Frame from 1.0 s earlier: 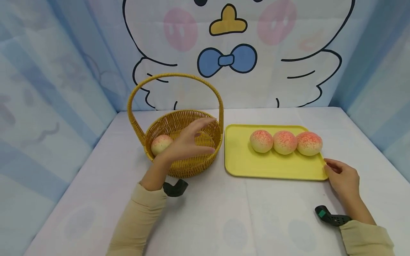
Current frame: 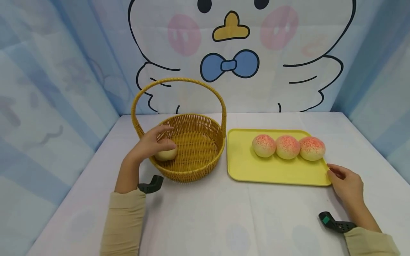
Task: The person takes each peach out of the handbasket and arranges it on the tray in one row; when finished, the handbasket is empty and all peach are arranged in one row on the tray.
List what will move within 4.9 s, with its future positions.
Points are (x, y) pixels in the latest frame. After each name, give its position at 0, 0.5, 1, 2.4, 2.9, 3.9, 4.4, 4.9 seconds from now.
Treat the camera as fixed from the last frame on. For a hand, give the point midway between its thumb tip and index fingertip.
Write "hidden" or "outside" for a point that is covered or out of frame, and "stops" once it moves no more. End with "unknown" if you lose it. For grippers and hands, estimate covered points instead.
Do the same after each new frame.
pink and yellow peach: (166, 150) (166, 150) (168, 151) (184, 139) (212, 138) (249, 163) (246, 165) (244, 159)
left hand: (176, 136) (174, 138) (174, 144) (190, 138) (214, 136) (253, 161) (250, 162) (247, 156)

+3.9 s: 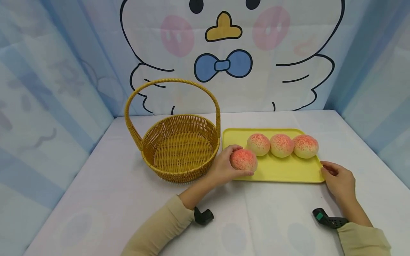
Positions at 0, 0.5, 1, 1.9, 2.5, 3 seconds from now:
pink and yellow peach: (243, 162) (241, 164) (239, 159) (238, 150) (237, 147) (236, 147)
left hand: (247, 160) (245, 162) (242, 156) (239, 146) (238, 144) (221, 175)

